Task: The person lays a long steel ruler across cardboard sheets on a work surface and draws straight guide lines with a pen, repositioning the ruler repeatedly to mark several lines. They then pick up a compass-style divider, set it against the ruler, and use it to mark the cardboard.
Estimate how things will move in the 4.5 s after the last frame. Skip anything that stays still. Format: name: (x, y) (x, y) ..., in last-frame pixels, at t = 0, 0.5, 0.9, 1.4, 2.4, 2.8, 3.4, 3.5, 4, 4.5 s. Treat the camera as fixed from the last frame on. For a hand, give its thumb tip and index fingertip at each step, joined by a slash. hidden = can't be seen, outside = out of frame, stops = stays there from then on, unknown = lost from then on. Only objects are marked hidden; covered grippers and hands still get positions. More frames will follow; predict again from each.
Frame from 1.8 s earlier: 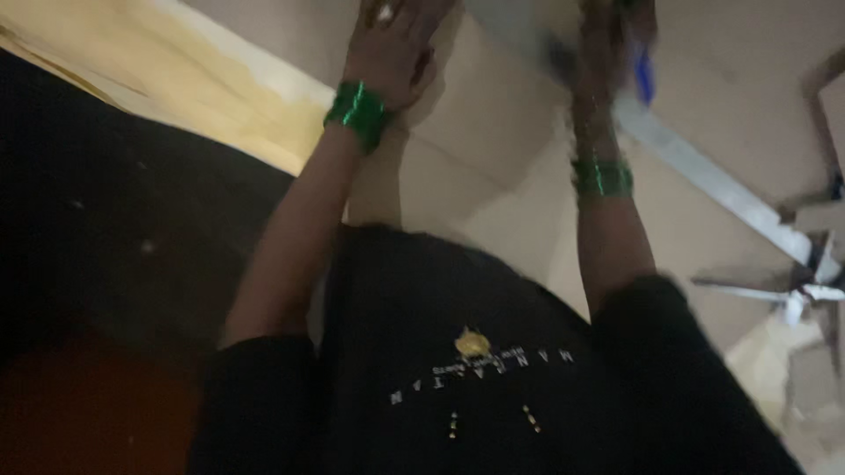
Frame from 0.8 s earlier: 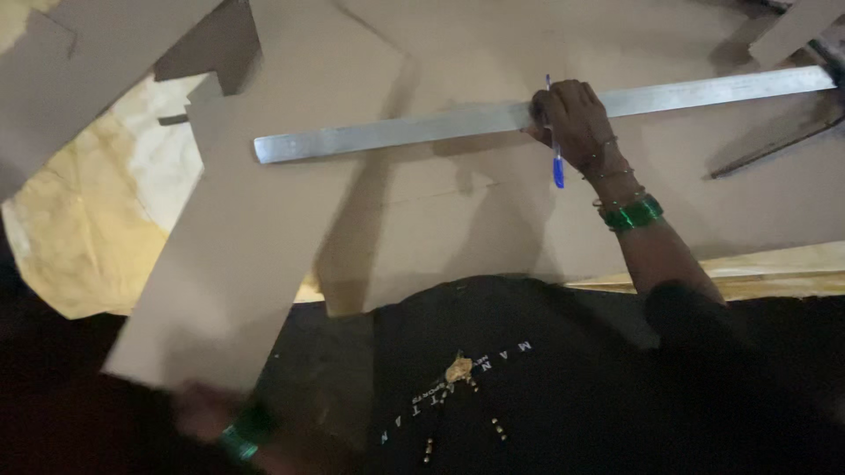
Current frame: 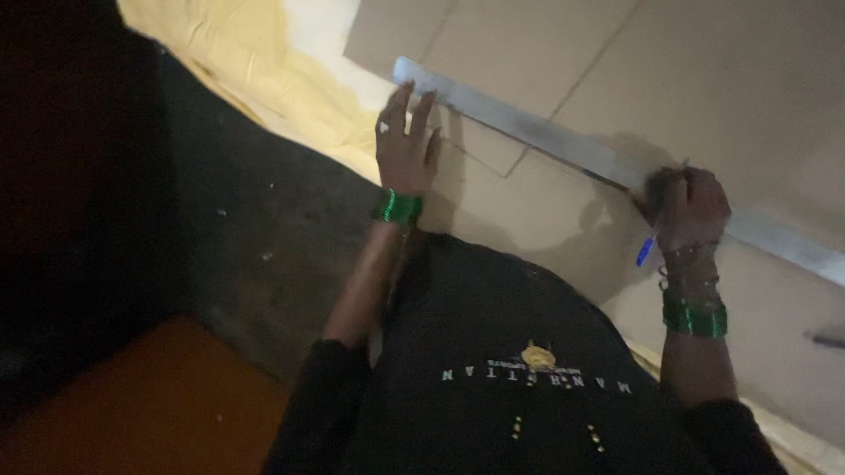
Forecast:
long steel ruler: (647, 185) (651, 178) (685, 259) (643, 220) (629, 220) (632, 228) (645, 224) (653, 219) (564, 147) (574, 156)
pen with blue cap: (659, 227) (649, 259) (642, 285) (644, 259) (640, 274) (641, 281) (670, 259) (656, 186) (546, 70) (544, 69)
long cardboard strip: (522, 53) (525, 40) (527, 31) (519, 63) (527, 69) (535, 74) stops
right hand: (638, 193)/(657, 184) (531, 168)/(558, 155) (615, 241)/(636, 235) (642, 232)/(660, 230) (628, 240)/(649, 231) (629, 246)/(652, 237) (643, 238)/(668, 216) (629, 143)/(636, 124) (488, 67)/(496, 72) (496, 79)/(501, 80)

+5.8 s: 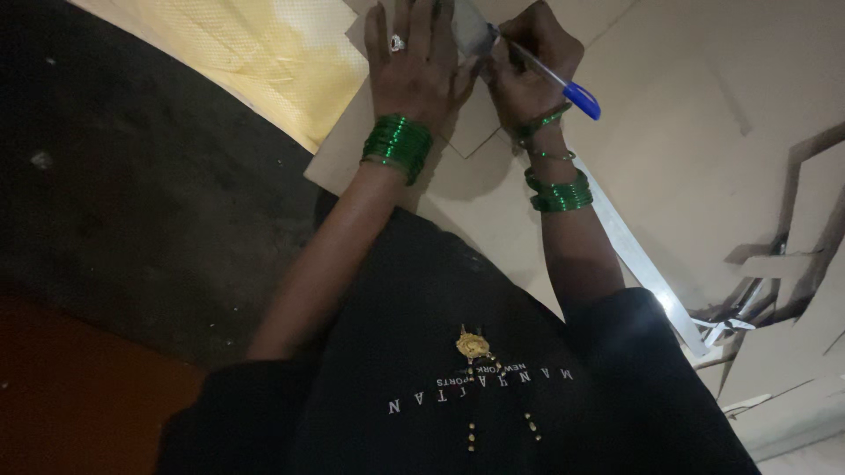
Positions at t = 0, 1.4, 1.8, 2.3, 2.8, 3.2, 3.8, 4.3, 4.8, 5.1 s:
long steel ruler: (584, 182) (602, 169) (635, 171) (633, 154) (631, 148) (623, 144) (636, 146) (683, 181) (701, 207) (635, 145)
pen with blue cap: (545, 73) (592, 210) (632, 233) (618, 203) (623, 213) (624, 211) (643, 204) outside (624, 27) (652, 88)
left hand: (472, 58)/outside outside outside outside outside outside outside outside outside outside
right hand: (497, 34)/(510, 38) (582, 184)/(614, 169) (629, 200)/(653, 194) (616, 174)/(640, 177) (609, 172)/(640, 176) (609, 174)/(637, 176) (628, 163)/(652, 154) outside unknown

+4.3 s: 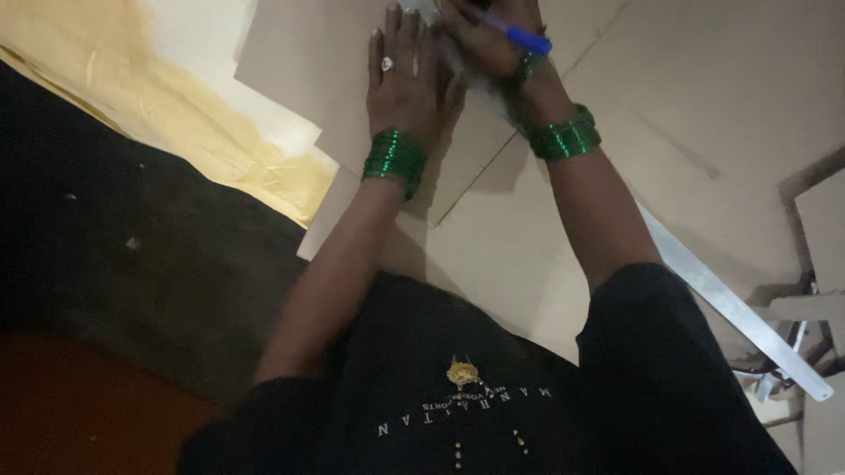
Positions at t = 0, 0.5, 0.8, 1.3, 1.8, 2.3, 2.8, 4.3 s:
long steel ruler: (654, 231) (670, 256) (607, 199) (633, 207) (599, 223) (575, 228) (567, 248) (547, 248)
pen with blue cap: (499, 25) (568, 105) (607, 151) (583, 187) (545, 204) (520, 214) (516, 236) (538, 293)
long cardboard strip: (482, 112) (482, 112) (482, 112) (481, 69) (397, 103) (392, 113) (388, 127) (414, 113)
left hand: (459, 81)/(423, 19) (463, 76)/(433, 23) (462, 73)/(435, 19) (392, 139)/(330, 71) (275, 202)/(232, 158) (348, 115)/(356, 68) (347, 120)/(360, 74) (323, 115)/(326, 73)

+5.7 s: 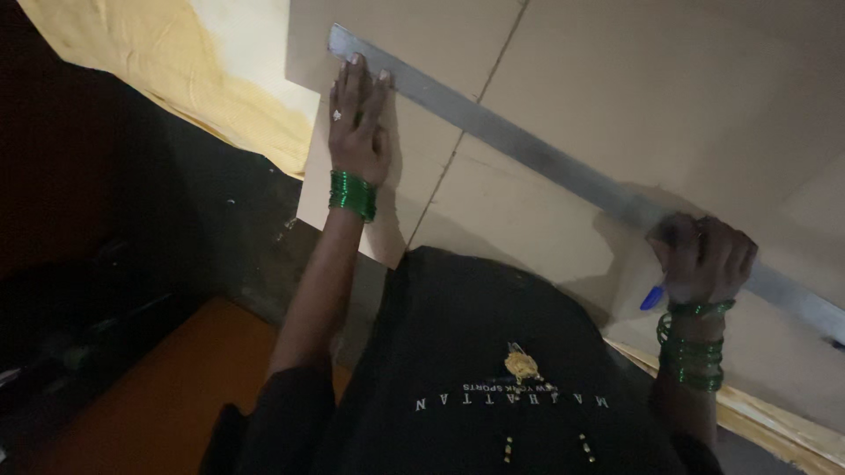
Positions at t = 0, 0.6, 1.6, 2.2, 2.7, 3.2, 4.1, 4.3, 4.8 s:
long steel ruler: (621, 202) (620, 196) (625, 194) (648, 197) (563, 127) (653, 200) (613, 180) (601, 170) (647, 198)
pen with blue cap: (664, 280) (667, 282) (673, 278) (700, 266) outside (731, 277) outside outside (799, 270)
left hand: (368, 127)/(387, 77) (362, 127)/(383, 76) (367, 131)/(384, 81) (385, 119)/(397, 71) (427, 89)/(428, 52) (368, 77)/(359, 42) (332, 57)/(344, 21) (333, 28)/outside (346, 82)/(352, 9)
right hand: (654, 230)/(680, 228) (664, 232)/(683, 227) (679, 228)/(688, 229) (678, 208)/(698, 170) (419, 10)/outside (707, 241)/(759, 226) outside outside (801, 227)/(797, 206)

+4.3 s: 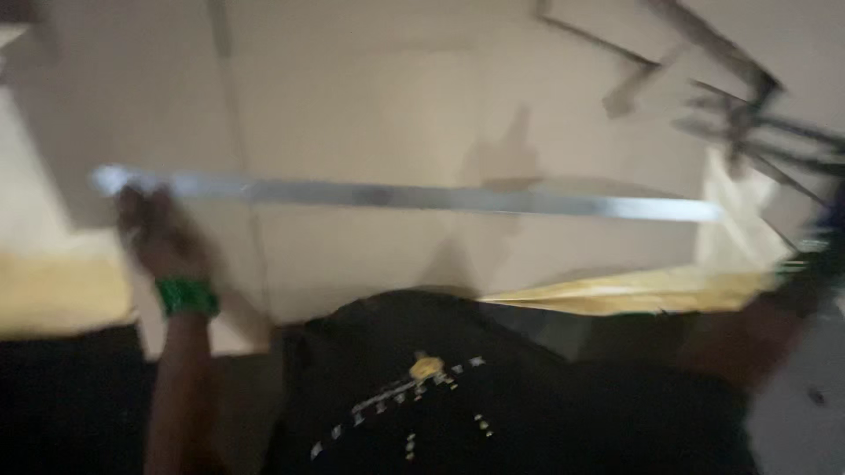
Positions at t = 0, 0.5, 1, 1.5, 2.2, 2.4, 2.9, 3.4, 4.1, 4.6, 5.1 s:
long steel ruler: (416, 198) (434, 196) (433, 192) (438, 179) (425, 185) (427, 187) (438, 184) (364, 177) (291, 174) (354, 177) (377, 175)
pen with blue cap: (661, 215) (545, 189) (551, 218) (560, 217) (551, 229) (551, 230) (555, 224) (335, 142) (176, 82) (303, 127) (228, 124)
two-armed metal tool (divider): (772, 135) hidden hidden hidden hidden hidden hidden (623, 78) stops
left hand: (157, 199)/(138, 181) (188, 231)/(166, 180) (181, 232)/(159, 181) (181, 242)/(166, 191) (171, 247)/(161, 195) (173, 253)/(167, 199) (178, 243)/(166, 192) (188, 202)/(173, 178) (197, 195)/(172, 168) stops
right hand: (788, 150)/(792, 161) (526, 166)/(519, 157) (523, 209)/(527, 184) (543, 187)/(551, 163) (527, 194)/(545, 165) (522, 195)/(539, 169) (526, 189)/(545, 168) (282, 127)/(282, 108) (143, 135)/(170, 128) (265, 143)/(263, 137) (187, 141)/(189, 133)

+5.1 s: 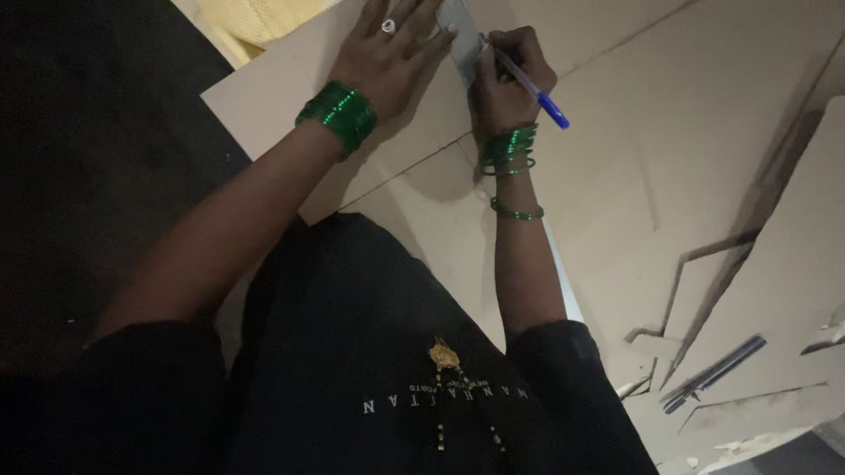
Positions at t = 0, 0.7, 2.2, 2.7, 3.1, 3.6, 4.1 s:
long steel ruler: (547, 237) (549, 237) (576, 203) (576, 207) (580, 204) (608, 219) (626, 254)
pen with blue cap: (526, 82) (522, 85) (555, 237) (554, 238) (558, 238) outside outside
left hand: (416, 60)/(443, 31) (413, 65)/(443, 31) (433, 0)/outside outside (433, 3)/outside (470, 2)/outside (471, 8)/outside
right hand: (488, 42)/(496, 40) (484, 46)/(492, 47) (557, 209)/(576, 205) (553, 215)/(579, 207) (562, 213)/(585, 205) outside outside

